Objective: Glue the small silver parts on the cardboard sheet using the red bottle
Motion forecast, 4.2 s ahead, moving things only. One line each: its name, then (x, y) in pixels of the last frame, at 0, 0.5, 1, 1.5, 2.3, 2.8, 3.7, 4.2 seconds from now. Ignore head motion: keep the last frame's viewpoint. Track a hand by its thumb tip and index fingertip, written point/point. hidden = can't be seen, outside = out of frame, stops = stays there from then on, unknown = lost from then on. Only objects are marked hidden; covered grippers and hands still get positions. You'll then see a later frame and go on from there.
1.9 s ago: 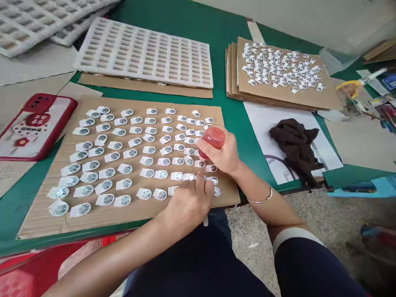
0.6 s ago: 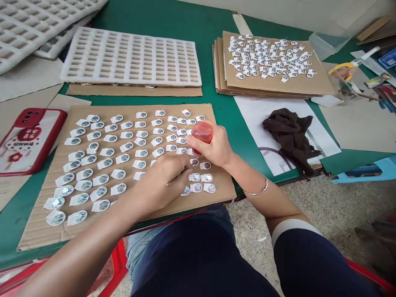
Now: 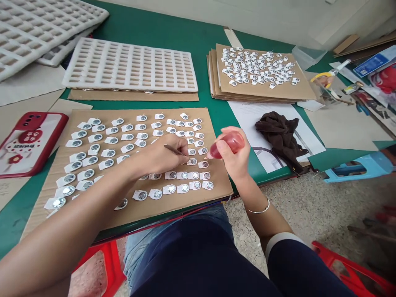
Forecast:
red glue squeeze bottle: (226, 145) (222, 151) (219, 150) (218, 150) (219, 152) (218, 152) (216, 154) (214, 155)
right hand: (217, 142)/(222, 132) (213, 149)/(217, 147) (209, 150)/(213, 147) (208, 151)/(212, 147) (208, 152)/(213, 149) (208, 153)/(212, 149) (205, 156)/(209, 150) (204, 156)/(208, 151)

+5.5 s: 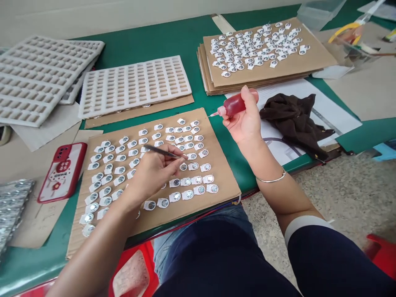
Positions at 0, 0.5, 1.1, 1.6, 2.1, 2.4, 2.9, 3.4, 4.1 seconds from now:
red glue squeeze bottle: (238, 104) (239, 105) (236, 106) (238, 102) (216, 95) (212, 101) (207, 104) (188, 127) (182, 134)
thin metal tweezers: (164, 153) (174, 159) (177, 163) (159, 168) (173, 157) (175, 159) (178, 164) (196, 192) (197, 195)
left hand: (185, 160)/(183, 157) (187, 165)/(189, 168) (187, 166)/(191, 169) (182, 161)/(183, 154) (184, 158)/(186, 156) (185, 159)/(187, 156) (184, 160)/(188, 159) (187, 176)/(193, 178) (189, 177)/(195, 175)
right hand: (244, 87)/(236, 102) (248, 86)/(243, 100) (247, 88)/(242, 102) (260, 81)/(239, 97) (223, 71)/(211, 97) (219, 80)/(209, 103) (209, 86)/(205, 107) (174, 132)/(185, 128) (170, 143)/(179, 137)

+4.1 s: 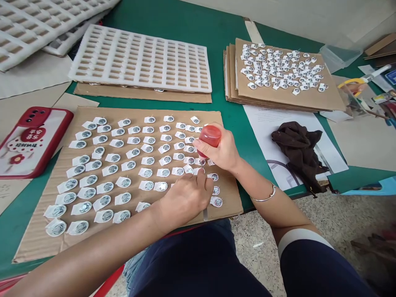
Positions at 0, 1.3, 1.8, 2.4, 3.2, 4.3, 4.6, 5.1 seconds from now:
red glue squeeze bottle: (209, 139) (210, 136) (212, 134) (214, 134) (248, 151) (233, 164) stops
thin metal tweezers: (205, 206) (204, 206) (204, 205) (202, 204) (190, 166) (185, 171) stops
left hand: (200, 185)/(204, 182) (200, 185)/(204, 186) (197, 183)/(203, 187) (198, 183)/(203, 187) (196, 166)/(199, 171) (192, 169)/(200, 171) stops
right hand: (194, 145)/(203, 140) (196, 141)/(204, 135) (198, 139)/(206, 132) (198, 138)/(207, 134) (234, 152)/(246, 133) (221, 165)/(227, 159) stops

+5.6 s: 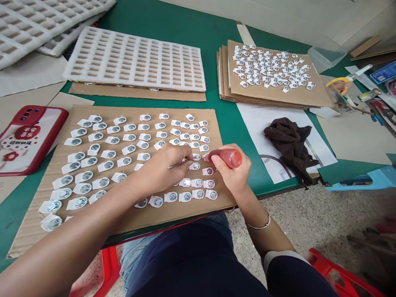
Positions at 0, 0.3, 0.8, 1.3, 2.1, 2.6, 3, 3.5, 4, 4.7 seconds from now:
red glue squeeze bottle: (226, 158) (225, 158) (225, 158) (225, 158) (221, 160) (220, 160) (247, 136) (229, 105) (230, 105) (216, 115)
thin metal tweezers: (179, 164) (179, 164) (179, 164) (179, 163) (179, 162) (179, 162) (173, 152) (178, 146) (177, 147) (185, 162)
left hand: (187, 162)/(193, 165) (186, 161)/(193, 165) (186, 161)/(194, 165) (185, 161)/(193, 164) (185, 161)/(192, 165) (186, 162)/(193, 165) (184, 153)/(187, 155) (189, 146)/(190, 148) (189, 146)/(190, 148) (190, 154)/(195, 156)
right hand: (213, 158)/(218, 153) (213, 159)/(217, 155) (214, 158)/(218, 155) (213, 158)/(217, 155) (209, 160)/(214, 155) (208, 161)/(214, 154) (246, 131)/(237, 131) (227, 95)/(220, 104) (229, 92)/(223, 106) (207, 110)/(210, 112)

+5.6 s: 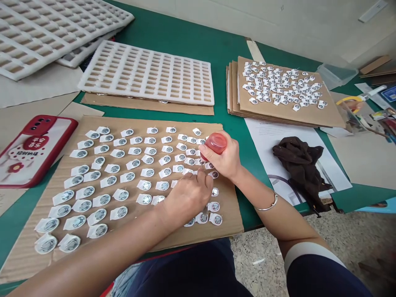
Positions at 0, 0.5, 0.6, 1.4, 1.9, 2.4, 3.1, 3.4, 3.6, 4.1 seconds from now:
red glue squeeze bottle: (213, 145) (214, 146) (214, 146) (215, 144) (216, 142) (219, 141) (242, 134) (237, 154) (234, 156) (232, 156)
thin metal tweezers: (205, 204) (206, 204) (206, 204) (206, 204) (204, 204) (197, 195) (191, 167) (189, 168) (187, 169) (186, 169)
left hand: (201, 180)/(204, 184) (200, 181)/(203, 184) (201, 181)/(203, 184) (200, 182)/(202, 186) (200, 181)/(202, 187) (195, 182)/(200, 181) (200, 168)/(202, 170) (196, 168)/(199, 170) stops
right hand: (199, 149)/(209, 143) (199, 149)/(209, 143) (199, 148)/(209, 142) (201, 145)/(210, 141) (203, 143)/(211, 137) (204, 144)/(212, 137) (228, 135)/(238, 121) (225, 155)/(230, 150) (223, 156)/(228, 152) (220, 157)/(226, 153)

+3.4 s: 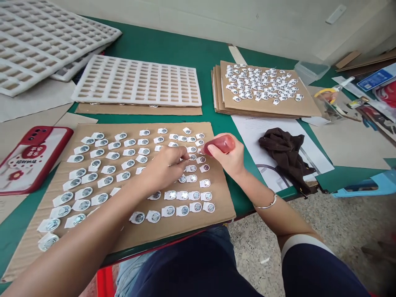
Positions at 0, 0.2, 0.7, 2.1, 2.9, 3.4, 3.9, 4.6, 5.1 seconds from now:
red glue squeeze bottle: (220, 145) (217, 148) (216, 147) (214, 150) (216, 147) (215, 148) (214, 149) (211, 151) (211, 151)
right hand: (209, 147)/(214, 142) (207, 149)/(212, 145) (205, 149)/(211, 146) (204, 151)/(209, 149) (206, 150)/(211, 148) (205, 150)/(211, 149) (204, 152)/(209, 149) (201, 153)/(207, 149) (201, 153)/(206, 149)

